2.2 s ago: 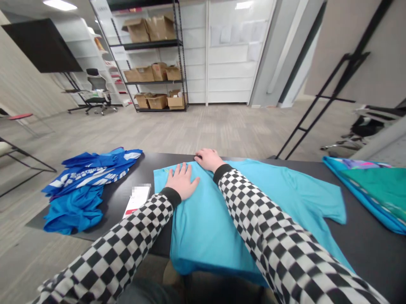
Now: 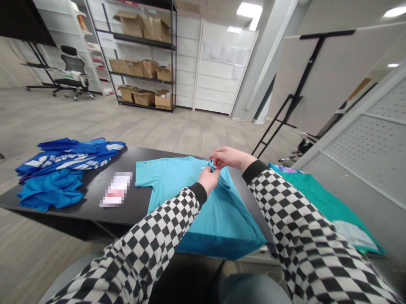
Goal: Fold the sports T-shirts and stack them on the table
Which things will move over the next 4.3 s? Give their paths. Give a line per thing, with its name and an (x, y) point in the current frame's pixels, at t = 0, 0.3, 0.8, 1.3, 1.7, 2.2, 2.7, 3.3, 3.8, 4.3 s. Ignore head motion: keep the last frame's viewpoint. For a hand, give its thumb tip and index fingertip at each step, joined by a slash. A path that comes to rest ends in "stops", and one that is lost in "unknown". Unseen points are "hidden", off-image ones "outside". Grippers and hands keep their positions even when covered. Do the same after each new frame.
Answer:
light blue T-shirt: (204, 201) (205, 204) (201, 198) (197, 203) (195, 205) (193, 206) (193, 205) (190, 203) (191, 205) (189, 202)
left hand: (222, 170)/(219, 171) (219, 174)/(216, 176) (219, 175)/(217, 177) (200, 170)/(197, 171) (184, 174)/(180, 167) (184, 177)/(174, 162) (182, 182)/(175, 166) (178, 184)/(176, 175) (207, 209)/(219, 204) (204, 193)/(208, 182)
right hand: (210, 158)/(210, 160) (221, 169)/(209, 165) (221, 169)/(218, 168) (213, 162)/(215, 161) (208, 162)/(209, 162) (203, 164)/(211, 167) (203, 163)/(208, 164) (203, 161)/(207, 161) (252, 237)/(252, 252) (226, 259)/(224, 254)

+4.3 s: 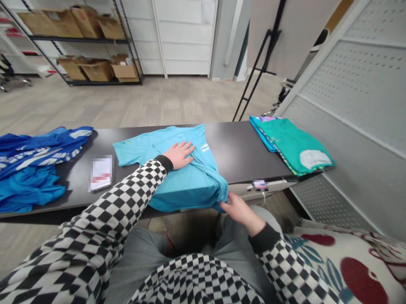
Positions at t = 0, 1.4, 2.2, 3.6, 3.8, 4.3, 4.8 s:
left hand: (192, 157)/(194, 146) (194, 156)/(191, 148) (189, 163)/(181, 147) (189, 199)/(187, 211) (179, 164)/(182, 171) (177, 149)/(167, 137) (177, 157)/(170, 145)
right hand: (221, 202)/(219, 199) (216, 172)/(213, 176) (203, 132)/(202, 126) (193, 141)/(195, 131) (194, 140)/(195, 131) (190, 145)/(192, 133) (192, 143)/(193, 133)

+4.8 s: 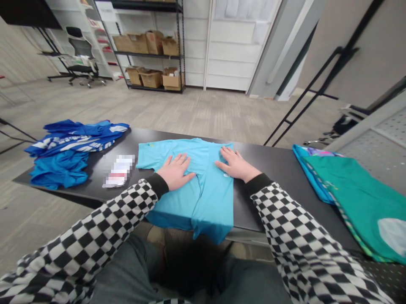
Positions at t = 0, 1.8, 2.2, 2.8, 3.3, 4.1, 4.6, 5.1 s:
left hand: (195, 173)/(191, 158) (152, 140)/(148, 139) (174, 133)/(170, 129) (199, 135)/(200, 132) (184, 145)/(193, 143) (193, 138)/(193, 139) (192, 144)/(194, 143) (190, 143)/(191, 142)
right hand: (215, 162)/(219, 150) (304, 240)/(300, 235) (298, 254)/(294, 245) (189, 148)/(197, 137) (198, 147)/(198, 149) (224, 159)/(224, 160) (229, 162)/(228, 165) (229, 163)/(230, 167)

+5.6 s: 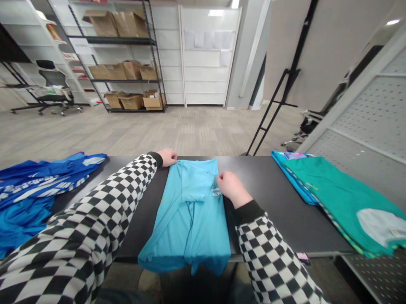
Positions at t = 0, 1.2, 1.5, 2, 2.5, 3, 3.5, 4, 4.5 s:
light blue T-shirt: (190, 211) (195, 209) (197, 209) (193, 210) (194, 214) (194, 223) (197, 211) stops
left hand: (177, 162)/(174, 162) (205, 202)/(203, 203) (195, 214)/(197, 206) (150, 277)/(147, 261) (146, 274)/(135, 292) outside outside (169, 260)/(166, 273) (178, 204)/(179, 185)
right hand: (218, 177)/(218, 182) (219, 173)/(218, 174) (219, 173)/(218, 171) (180, 190)/(176, 181) (180, 191)/(178, 176) (180, 191)/(178, 176) (180, 190)/(180, 175) (181, 192)/(180, 175) (189, 194)/(188, 175)

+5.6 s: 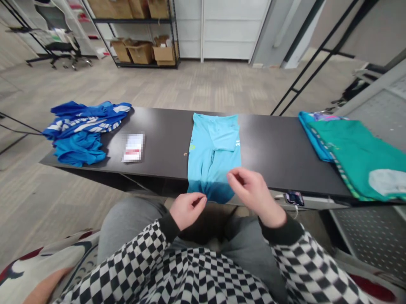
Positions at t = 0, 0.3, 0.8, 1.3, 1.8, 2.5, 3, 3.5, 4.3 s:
light blue T-shirt: (214, 157) (214, 158) (213, 161) (215, 166) (213, 161) stops
left hand: (205, 197)/(206, 197) (212, 197)/(207, 193) (212, 206)/(213, 209) (226, 212)/(226, 210) (207, 214)/(200, 216) (213, 203)/(210, 209) (221, 208)/(213, 214) (194, 185)/(196, 180) (186, 183)/(186, 184)
right hand: (229, 172)/(225, 175) (222, 169)/(218, 169) (217, 163)/(215, 166) (224, 164)/(215, 167) (220, 161)/(217, 164) (215, 155)/(216, 159) (220, 157)/(218, 157) (220, 158)/(219, 160) (220, 158)/(221, 160)

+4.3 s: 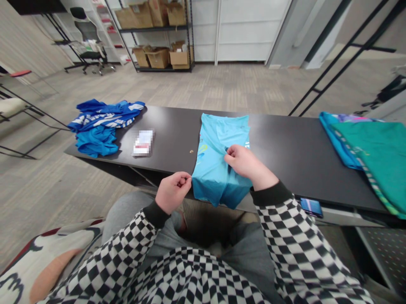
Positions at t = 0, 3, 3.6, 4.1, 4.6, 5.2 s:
light blue T-shirt: (222, 159) (219, 184) (218, 198) (221, 184) (223, 156) (224, 147)
left hand: (190, 179)/(190, 181) (190, 213)/(190, 206) (174, 270)/(187, 236) (168, 208)/(191, 211) (188, 162)/(189, 165) (207, 125)/(206, 117)
right hand: (227, 157)/(228, 159) (238, 236)/(232, 230) (261, 298)/(249, 258) (295, 235)/(278, 230) (277, 169)/(267, 168) (244, 121)/(248, 111)

